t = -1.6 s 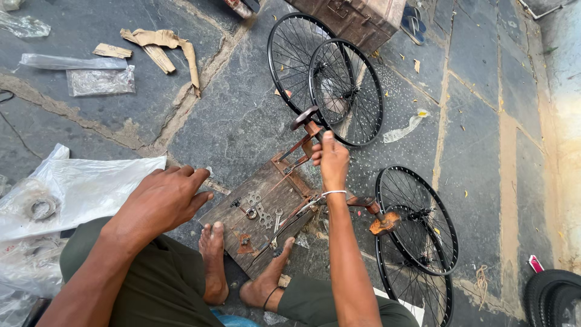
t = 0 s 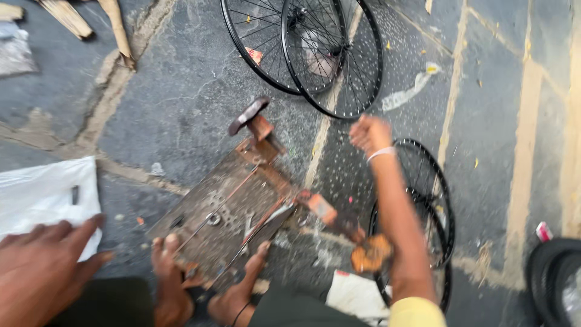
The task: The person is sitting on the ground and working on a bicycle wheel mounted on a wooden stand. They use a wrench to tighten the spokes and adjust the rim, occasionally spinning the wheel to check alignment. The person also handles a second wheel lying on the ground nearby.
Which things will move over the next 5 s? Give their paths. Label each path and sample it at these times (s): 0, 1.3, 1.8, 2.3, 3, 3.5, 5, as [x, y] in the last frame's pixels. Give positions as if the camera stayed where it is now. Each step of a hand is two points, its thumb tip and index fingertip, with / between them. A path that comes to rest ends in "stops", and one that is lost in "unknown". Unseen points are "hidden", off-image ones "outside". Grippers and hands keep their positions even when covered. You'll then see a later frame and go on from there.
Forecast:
black spoked bicycle wheel: [332, 50] [454, 150] outside [423, 227] [309, 184] [298, 182] [266, 179]
rusty orange truing stand screw knob: [371, 253] [371, 253] [371, 253] [371, 253] [371, 253] [371, 253] [346, 241]
left hand: [108, 260]/[101, 217] [160, 271]/[158, 230] [389, 249]/[371, 201] [423, 221]/[422, 167] [284, 190]/[293, 179] [273, 196]/[288, 172] [265, 163]/[278, 164]
right hand: [360, 117]/[357, 123] [476, 128]/[477, 130] [508, 325]/[529, 320] outside outside [330, 326]/[334, 323] [343, 254]/[339, 245]

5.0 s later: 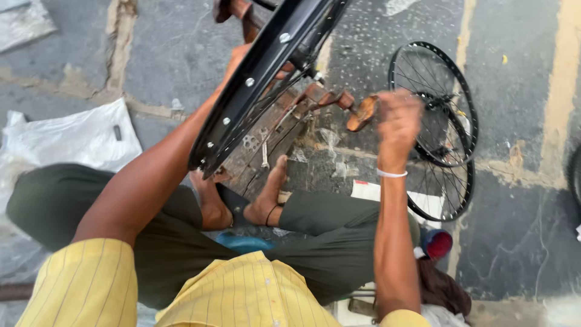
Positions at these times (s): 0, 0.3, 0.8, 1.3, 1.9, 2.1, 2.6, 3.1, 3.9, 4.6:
black spoked bicycle wheel: [272, 68] [278, 70] [282, 72] [285, 68] [287, 64] [288, 64] [284, 64] [294, 64] stops
dark brown truing stand screw knob: [223, 7] [223, 7] [223, 7] [223, 7] [223, 7] [223, 7] [223, 7] outside outside hidden
left hand: [267, 49]/[282, 52] [275, 50]/[285, 53] [281, 56]/[290, 53] [278, 53]/[288, 56] [279, 50]/[291, 51] [281, 50]/[293, 52] [277, 52]/[287, 50] [248, 7]/outside outside outside
right hand: [362, 131]/[358, 123] [360, 133]/[358, 124] [366, 134]/[361, 118] [355, 128]/[349, 125] [355, 138]/[347, 126] [354, 135]/[348, 126] [346, 143]/[339, 138] [387, 122]/[386, 113] [396, 67]/[386, 87] [339, 126]/[360, 96]

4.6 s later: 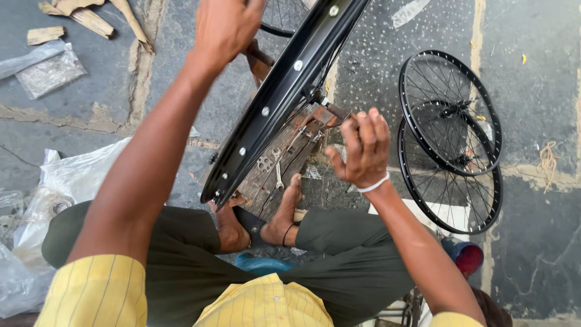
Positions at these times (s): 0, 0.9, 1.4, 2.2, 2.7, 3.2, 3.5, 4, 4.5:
rusty orange truing stand screw knob: hidden [352, 130] [352, 119] [350, 125] [355, 123] [362, 125] [354, 124] [359, 109] [354, 123]
dark brown truing stand screw knob: hidden [232, 30] [231, 23] [235, 36] [243, 35] [241, 30] [237, 38] [233, 30] [235, 31]
left hand: outside/[245, 2] [238, 6]/[236, 13] outside/[237, 6] [254, 13]/[245, 16] [250, 3]/[244, 8] outside/[244, 12] [258, 30]/[242, 32] [238, 2]/[234, 13] outside/[236, 8]
right hand: [332, 147]/[351, 116] [362, 105]/[350, 118] [360, 93]/[347, 109] [342, 122]/[355, 111] [371, 89]/[361, 99] [367, 101]/[362, 116] [344, 120]/[358, 109] [355, 100]/[358, 96] [208, 200]/[216, 197]

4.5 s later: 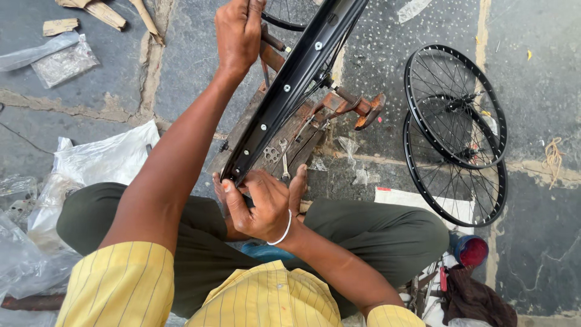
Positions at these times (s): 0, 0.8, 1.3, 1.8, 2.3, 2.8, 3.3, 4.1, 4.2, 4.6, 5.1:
black spoked bicycle wheel: [298, 80] [303, 74] [300, 80] [300, 80] [300, 90] [305, 88] [298, 105] [288, 92] [288, 92] [288, 92] [279, 89]
small round metal spoke wrench: hidden hidden hidden hidden [286, 182] [286, 182] [286, 182] [283, 180] [291, 174] [301, 161] [297, 161]
dark brown truing stand screw knob: [254, 25] [254, 23] [246, 39] stops
left hand: outside/[256, 3] outside/[263, 2] [262, 22]/[257, 36] [232, 43]/[232, 39] [243, 193]/[231, 169] [242, 187]/[234, 169] [365, 43]/[365, 37] [197, 158]/[204, 160] [204, 157]/[210, 159] [216, 126]/[220, 129] [230, 182]/[230, 170]
right hand: [230, 183]/[237, 181] [256, 186]/[261, 168] [354, 111]/[368, 104] [389, 112]/[376, 106] [289, 187]/[291, 178] [292, 183]/[294, 180] [281, 176]/[277, 152] [283, 174]/[286, 172] [291, 169]/[294, 170] [294, 166]/[300, 163] [286, 159]/[298, 163]

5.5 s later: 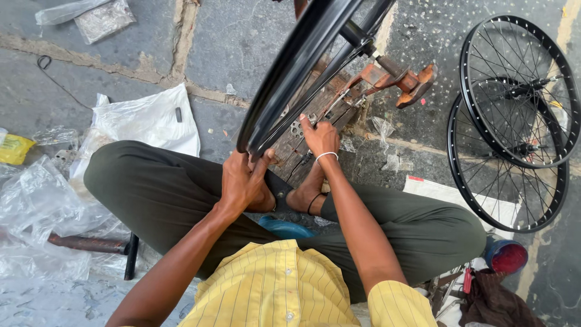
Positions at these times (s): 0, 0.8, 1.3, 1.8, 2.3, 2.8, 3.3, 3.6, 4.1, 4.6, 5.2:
black spoked bicycle wheel: [313, 55] [317, 54] [347, 33] [316, 60] [329, 50] [366, 9] outside outside outside outside outside
small round metal spoke wrench: [314, 125] [314, 123] [319, 126] [313, 121] [321, 127] hidden hidden hidden hidden [281, 113] [306, 99]
left hand: [272, 151]/[260, 139] [275, 153]/[262, 140] [351, 57]/outside [270, 153]/[260, 140] [253, 159]/[237, 133] [291, 138]/[269, 79] [291, 119]/[266, 52] [287, 120]/[265, 52] [293, 129]/[283, 63] [283, 122]/[261, 56] [297, 103]/[278, 50]
right hand: [301, 116]/[316, 138] [301, 117]/[314, 138] [307, 121]/[318, 133] [300, 118]/[315, 139] [310, 124]/[325, 129] [293, 110]/[301, 86] [303, 82]/[297, 44] [298, 93]/[299, 47] [307, 99]/[317, 71] [270, 80]/[291, 54] [309, 77]/[293, 28]

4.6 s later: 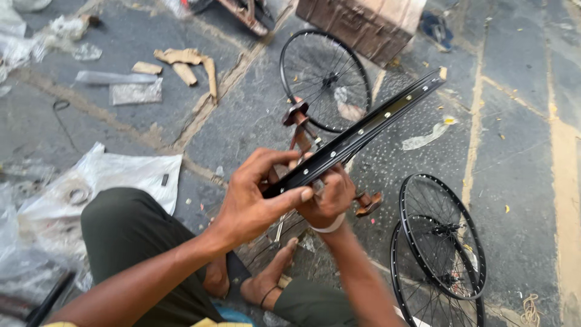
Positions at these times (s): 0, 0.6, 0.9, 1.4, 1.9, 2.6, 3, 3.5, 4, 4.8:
small round metal spoke wrench: [318, 186] [328, 183] [333, 182] [341, 180] hidden hidden hidden hidden hidden [342, 178]
left hand: [306, 196]/[297, 157] [316, 187]/[308, 156] [316, 188]/[308, 149] [309, 192]/[298, 142] [310, 189]/[303, 155] [308, 194]/[307, 156] [309, 192]/[305, 165] [306, 194]/[307, 154] [312, 191]/[305, 159] [307, 196]/[300, 142]
right hand: [297, 171]/[315, 160] [322, 175]/[318, 148] [312, 167]/[330, 157] [334, 183]/[344, 173] [321, 171]/[324, 144] [305, 188]/[323, 171] [313, 176]/[316, 154] [293, 191]/[311, 177] [313, 174]/[315, 151] [330, 187]/[345, 173]

